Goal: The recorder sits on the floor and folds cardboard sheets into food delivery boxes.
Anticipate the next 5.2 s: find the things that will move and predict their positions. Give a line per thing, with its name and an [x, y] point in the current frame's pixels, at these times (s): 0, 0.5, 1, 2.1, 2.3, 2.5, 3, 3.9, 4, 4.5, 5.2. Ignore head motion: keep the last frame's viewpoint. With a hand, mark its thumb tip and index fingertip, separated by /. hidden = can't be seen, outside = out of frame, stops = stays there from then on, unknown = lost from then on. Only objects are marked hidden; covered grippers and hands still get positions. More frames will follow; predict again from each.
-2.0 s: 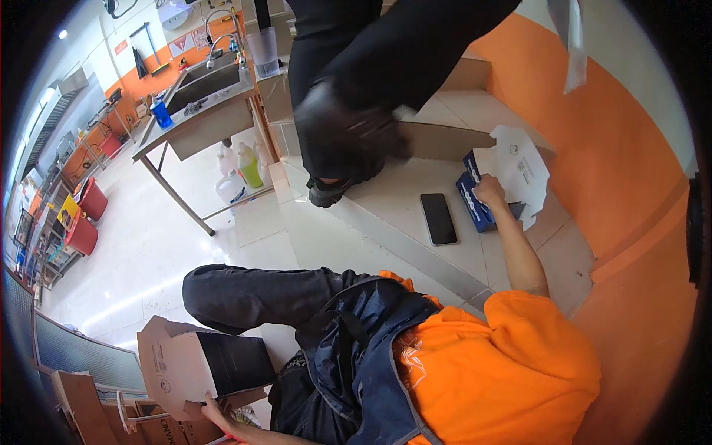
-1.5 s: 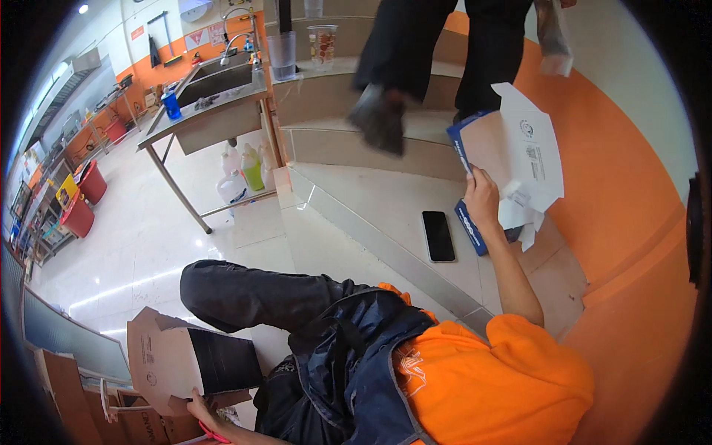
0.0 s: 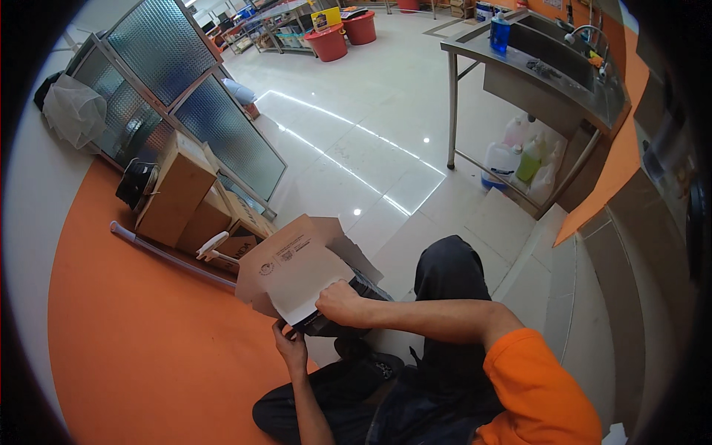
stack of nested dark blue food boxes: [339, 320] [349, 316] [339, 332] [332, 328] [335, 327] [336, 327] [349, 317] [361, 314] stops
blue and white cardboard food box: [306, 276] [303, 282] [319, 283] [338, 276] [336, 273] [333, 275] [321, 275] [327, 281] [321, 286] [317, 283] [317, 281]
left hand: [301, 328]/[285, 320] [308, 335]/[295, 321] [319, 335]/[311, 331] [288, 294]/[286, 290] [290, 296]/[288, 295] [288, 298]/[286, 293] [311, 302]/[303, 312] [307, 304]/[301, 306] [298, 298]/[291, 298] [294, 299]/[281, 295] [300, 309]/[286, 302]
right hand: [329, 313]/[331, 308] [320, 329]/[318, 319] [332, 320]/[329, 317] [310, 291]/[316, 281] [310, 294]/[315, 281] [308, 294]/[312, 281] [333, 259]/[342, 248] [346, 250]/[349, 246] [344, 252]/[346, 247] [343, 252]/[344, 252] [351, 262]/[351, 259]

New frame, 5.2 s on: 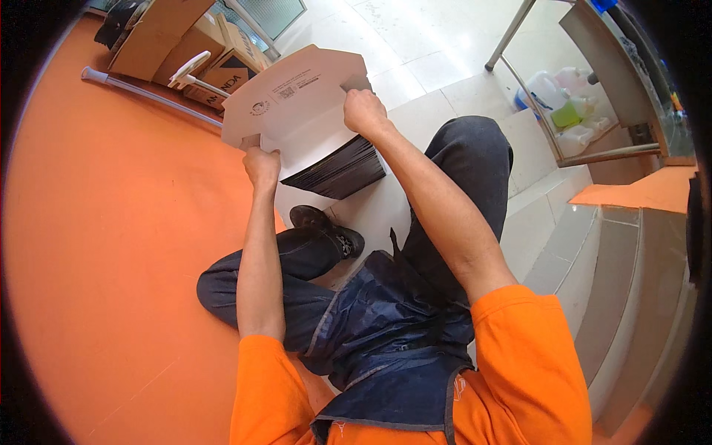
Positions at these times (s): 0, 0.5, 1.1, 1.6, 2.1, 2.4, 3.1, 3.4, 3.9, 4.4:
stack of nested dark blue food boxes: [340, 174] [338, 174] [343, 166] [339, 170] [346, 176] [329, 174] [327, 181] [330, 182] [351, 157] [350, 157]
blue and white cardboard food box: [304, 122] [302, 124] [288, 107] [285, 108] [301, 118] hidden hidden hidden hidden hidden
blue and white cardboard food box: hidden hidden outside outside [643, 347] [252, 73] [300, 109] [303, 111] [307, 110] [309, 112]
left hand: [276, 152]/[262, 142] [285, 167]/[270, 167] [328, 167]/[318, 146] [318, 165]/[308, 144] [319, 176]/[317, 160] [293, 167]/[289, 158] [290, 186]/[288, 182] [286, 191]/[289, 185] [281, 193]/[281, 187] [280, 199]/[283, 188]
right hand: [351, 109]/[352, 107] [352, 123]/[355, 110] [576, 380]/[584, 382] [498, 435]/[504, 434] [613, 373]/[621, 364] [381, 145]/[354, 133] [329, 151]/[324, 145] [318, 157]/[316, 148] [284, 183]/[275, 172] [286, 189]/[288, 182]

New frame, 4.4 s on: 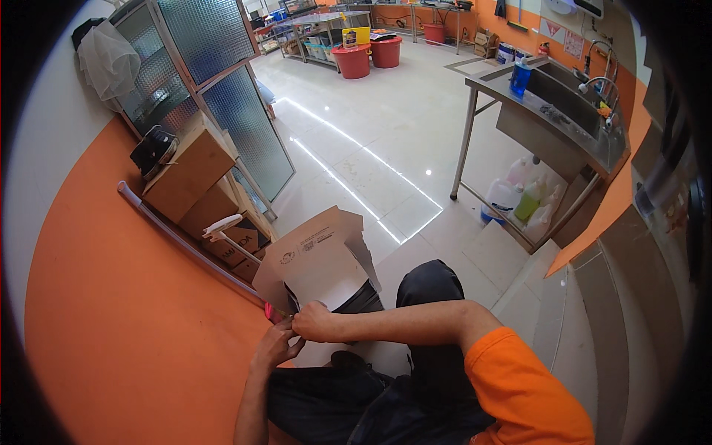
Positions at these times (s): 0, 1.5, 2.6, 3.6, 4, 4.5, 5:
stack of nested dark blue food boxes: [358, 303] [342, 325] [355, 315] [353, 317] [352, 318] [353, 315] [347, 319]
blue and white cardboard food box: [320, 269] [332, 272] [325, 272] [323, 274] [321, 276] [303, 263] [295, 260]
left hand: [303, 340]/[305, 331] [307, 296]/[303, 294] [307, 305]/[299, 301] [292, 284]/[282, 281] [295, 288]/[281, 283] [338, 285]/[324, 278] [336, 295]/[326, 282]
right hand: [307, 333]/[307, 327] [310, 289]/[316, 279] [366, 264]/[372, 262] [354, 248]/[355, 247] [357, 260]/[357, 256] [439, 276]/[443, 257] outside

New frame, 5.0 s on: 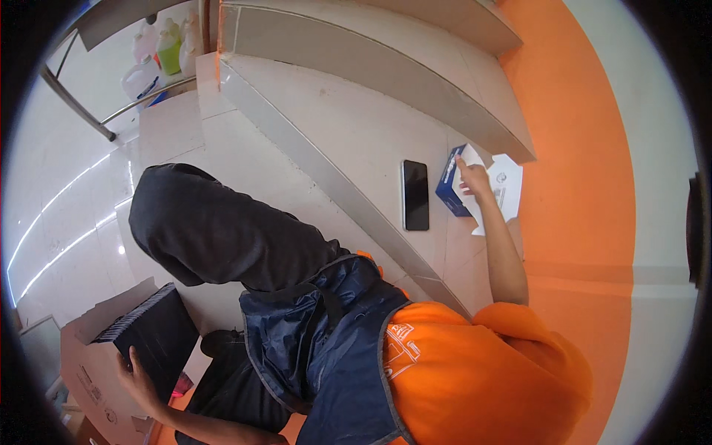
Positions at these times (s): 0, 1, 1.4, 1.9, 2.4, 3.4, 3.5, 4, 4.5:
stack of nested dark blue food boxes: [156, 339] [176, 360] [156, 357] [159, 367] [164, 369] [156, 336] [155, 337] [153, 335] [158, 339]
blue and white cardboard food box: [481, 187] outside [100, 404] [110, 402] [110, 394] [112, 366] stops
left hand: [129, 348]/[119, 350] [148, 351]/[131, 353] [166, 388]/[157, 388] [160, 388]/[154, 389] [164, 383]/[155, 385] [150, 388]/[147, 389] [150, 389]/[147, 392] [132, 396]/[131, 402] [135, 398]/[133, 405]
right hand: [457, 160]/[465, 172] [136, 397]/[134, 411] [128, 356]/[127, 364] [138, 368]/[130, 365] [130, 382]/[125, 372] [114, 300]/[115, 293] [113, 305]/[112, 298] [87, 323]/[89, 316] [92, 324]/[93, 324]

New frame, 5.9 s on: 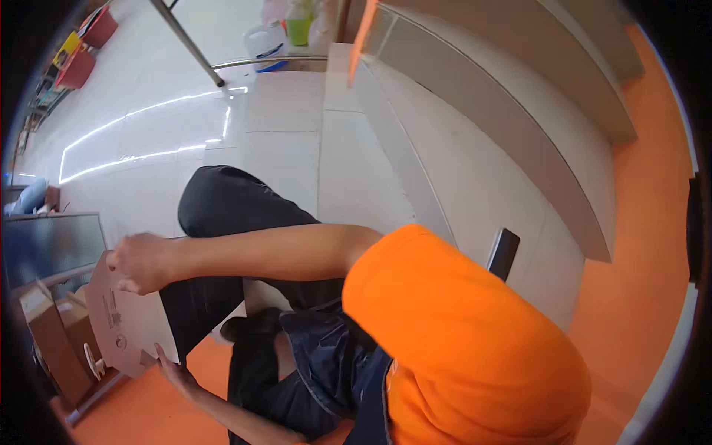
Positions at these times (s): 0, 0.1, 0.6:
stack of nested dark blue food boxes: [200, 306] [192, 295] [195, 292]
right hand: [137, 281]/[131, 270] [239, 201]/[228, 186] [482, 258]/[499, 253]

